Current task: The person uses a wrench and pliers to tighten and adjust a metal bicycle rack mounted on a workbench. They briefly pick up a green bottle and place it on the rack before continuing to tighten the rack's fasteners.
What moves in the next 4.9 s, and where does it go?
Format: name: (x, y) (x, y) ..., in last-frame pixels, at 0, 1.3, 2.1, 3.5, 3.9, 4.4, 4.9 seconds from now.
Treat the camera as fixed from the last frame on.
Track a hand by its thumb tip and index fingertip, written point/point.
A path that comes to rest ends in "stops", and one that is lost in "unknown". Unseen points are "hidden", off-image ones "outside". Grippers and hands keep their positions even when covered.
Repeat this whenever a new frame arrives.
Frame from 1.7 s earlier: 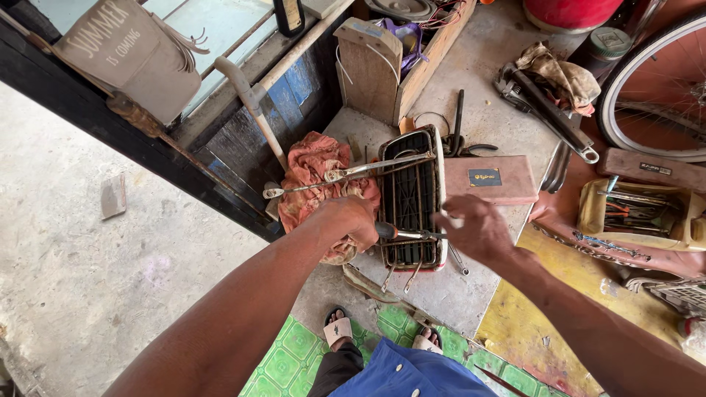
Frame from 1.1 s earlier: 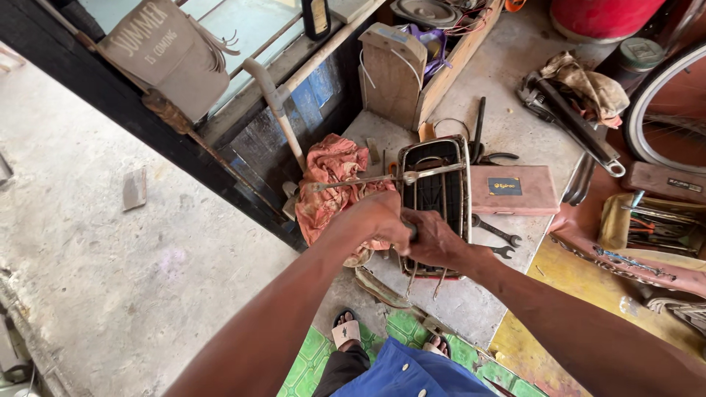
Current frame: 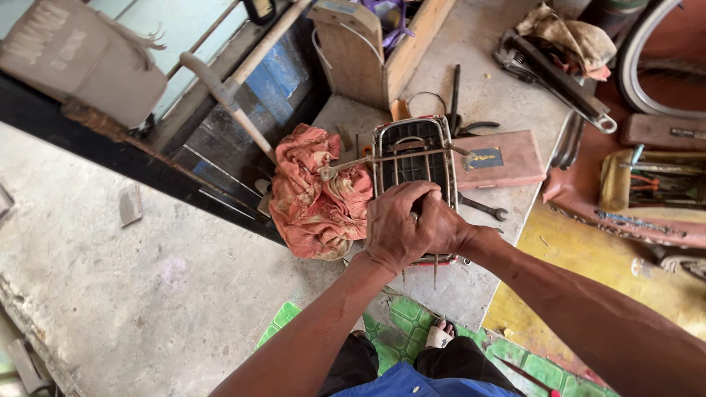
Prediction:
black and orange screwdriver: (417, 210) (422, 232) (417, 219) (417, 215) (422, 217) stops
dark open-end wrench: (483, 207) (483, 207) (480, 202) (488, 205) (504, 196) (472, 200) (459, 197)
left hand: (435, 196)/(434, 190) (386, 149)/(374, 157) (423, 200)/(414, 204) (422, 195)/(410, 202) (429, 197)/(415, 204) (436, 197)/(424, 206) (438, 199)/(426, 206)
right hand: (404, 240)/(401, 214) (389, 226)/(396, 227) (483, 213)/(490, 206) (497, 215)/(510, 205) (522, 203)/(519, 201) (490, 186)/(494, 196) (471, 183)/(474, 190)

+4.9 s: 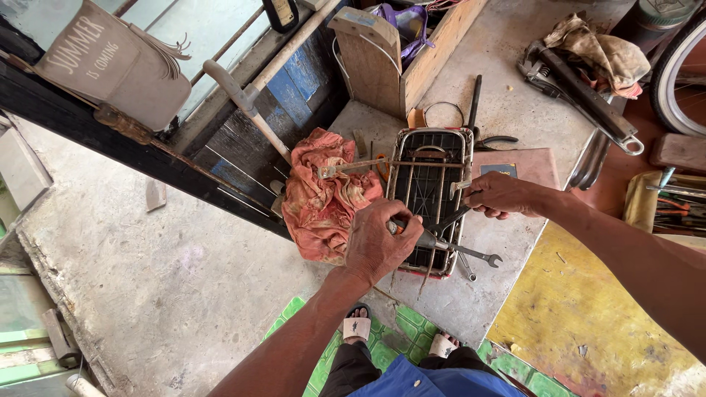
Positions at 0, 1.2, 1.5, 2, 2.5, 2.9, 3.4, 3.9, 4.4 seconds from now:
black and orange screwdriver: (415, 234) (417, 233) (424, 235) (434, 242) (439, 244) (442, 245) (446, 245) (443, 245) (419, 237)
dark open-end wrench: (453, 216) (448, 227) hidden hidden hidden (460, 228) (511, 229) (485, 237) hidden
silver open-end wrench: (479, 255) (479, 255) (479, 255) (479, 255) (479, 255) (479, 255) (479, 255) (479, 255) (465, 244)
left hand: (419, 221)/(408, 226) (424, 224)/(409, 228) (437, 235)/(416, 226) (513, 211)/(498, 193) (447, 260)/(427, 254) (420, 247)/(423, 242) (422, 249)/(421, 246) (414, 251)/(418, 245) (390, 252)/(398, 245)
right hand: (465, 204)/(469, 210) (437, 261)/(455, 214) (442, 262)/(460, 220) (449, 262)/(455, 219) (455, 267)/(464, 224) (461, 225)/(462, 218) (513, 227)/(515, 229) (479, 245)/(477, 242) (460, 249)/(466, 249)

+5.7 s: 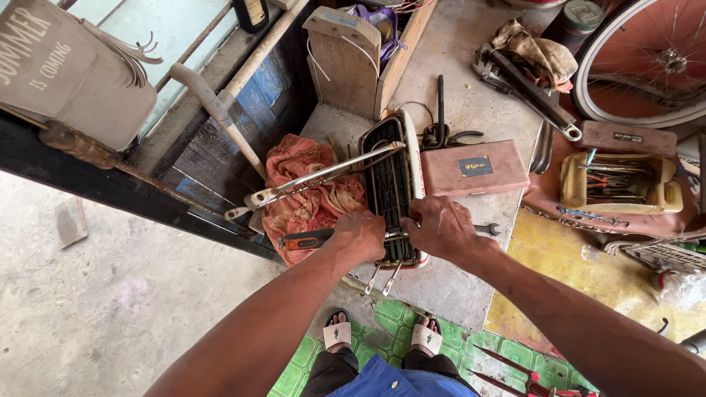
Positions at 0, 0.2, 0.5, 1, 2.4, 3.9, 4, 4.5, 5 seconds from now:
black and orange screwdriver: (322, 238) (321, 244) (323, 242) (334, 246) (361, 246) (360, 251) (359, 251) (326, 254) (324, 252)
left hand: (369, 244)/(367, 238) (373, 237)/(369, 237) (380, 235)/(375, 237) (388, 233)/(385, 230) (377, 248)/(367, 252) (382, 255)/(376, 260) (383, 256)/(376, 260) (381, 237)/(378, 219) (387, 241)/(379, 227)
right hand: (407, 220)/(415, 224) (400, 199)/(416, 210) (406, 175)/(411, 203) (404, 165)/(409, 196) (391, 141)/(389, 174) (420, 145)/(404, 173) (422, 145)/(405, 172) (398, 140)/(391, 171) (402, 140)/(397, 171)

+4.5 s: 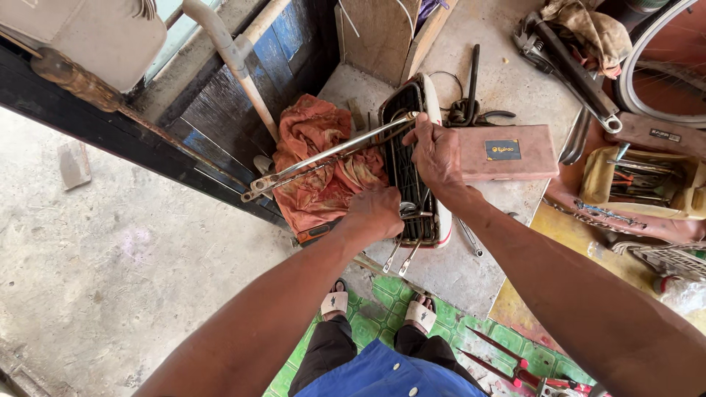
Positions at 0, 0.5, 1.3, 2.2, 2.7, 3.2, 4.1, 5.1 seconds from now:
metal bicycle rack with padded seat: (414, 163) (414, 162) (421, 166) (430, 164) (432, 165) (438, 170) (423, 184) (423, 184)
black and orange screwdriver: (331, 228) (330, 226) (409, 210) hidden hidden hidden (432, 187) (432, 187)
silver open-end wrench: (425, 200) (425, 200) (425, 200) (476, 226) (500, 238) (491, 251) stops
left hand: (391, 216)/(390, 197) (396, 221)/(389, 205) (408, 223)/(385, 226) (435, 214)/(433, 201) (457, 217)/(454, 205) (464, 225)/(465, 209) outside unknown
right hand: (423, 112)/(410, 146) (427, 114)/(416, 147) (487, 94)/(463, 118) (517, 203)/(505, 211) (505, 224)/(507, 226) (543, 273)/(539, 271) outside outside

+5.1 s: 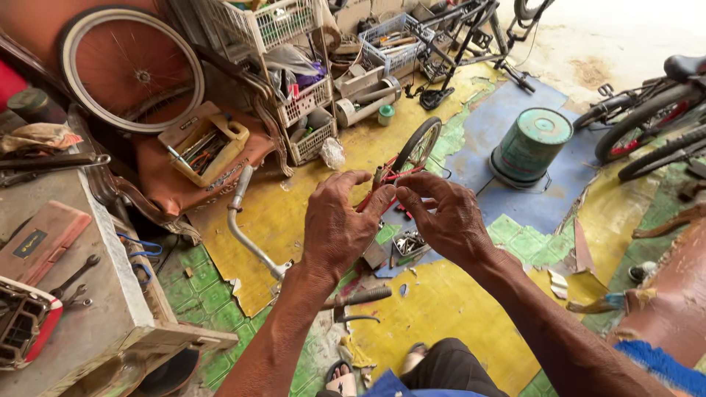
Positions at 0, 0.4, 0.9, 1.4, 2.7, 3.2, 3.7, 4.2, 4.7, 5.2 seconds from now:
left hand: (394, 191)/(368, 180) (436, 166)/(394, 149) (448, 170)/(395, 170) (442, 152)/(395, 154) (489, 61)/(459, 69) (465, 57)/(440, 63) (413, 74)/(396, 84) (389, 75)/(375, 88) (364, 95)/(353, 107) (366, 112)/(356, 125)
right hand: (398, 191)/(399, 182) (448, 175)/(441, 153) (457, 170)/(441, 156) (451, 167)/(432, 159) (501, 60)/(478, 62) (477, 58)/(458, 59) (414, 76)/(398, 80) (375, 78)/(364, 80) (339, 109)/(333, 107) (316, 136)/(303, 127)

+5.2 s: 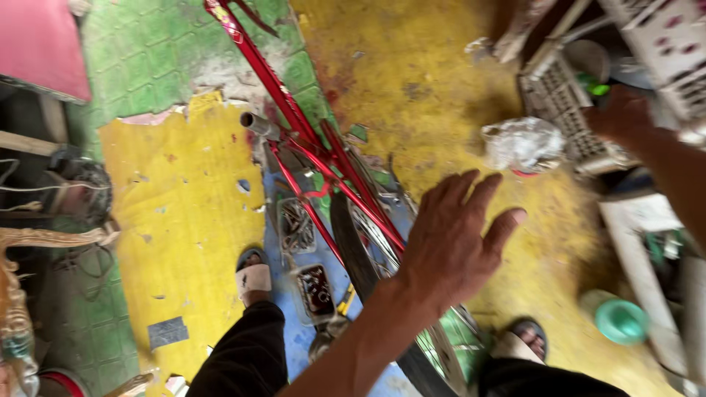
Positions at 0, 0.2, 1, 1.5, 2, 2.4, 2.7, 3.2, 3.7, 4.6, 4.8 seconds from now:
small green bottle: (592, 86) (587, 86) (585, 80) (468, 84) outside hidden hidden hidden hidden hidden hidden
left hand: (523, 214)/(493, 176) (510, 223)/(481, 187) (499, 233)/(472, 203) (433, 219)/(375, 85) outside unknown
right hand: (550, 92)/(604, 63) (547, 82)/(592, 63) (581, 75)/(594, 67) (504, 82)/(512, 47) unknown

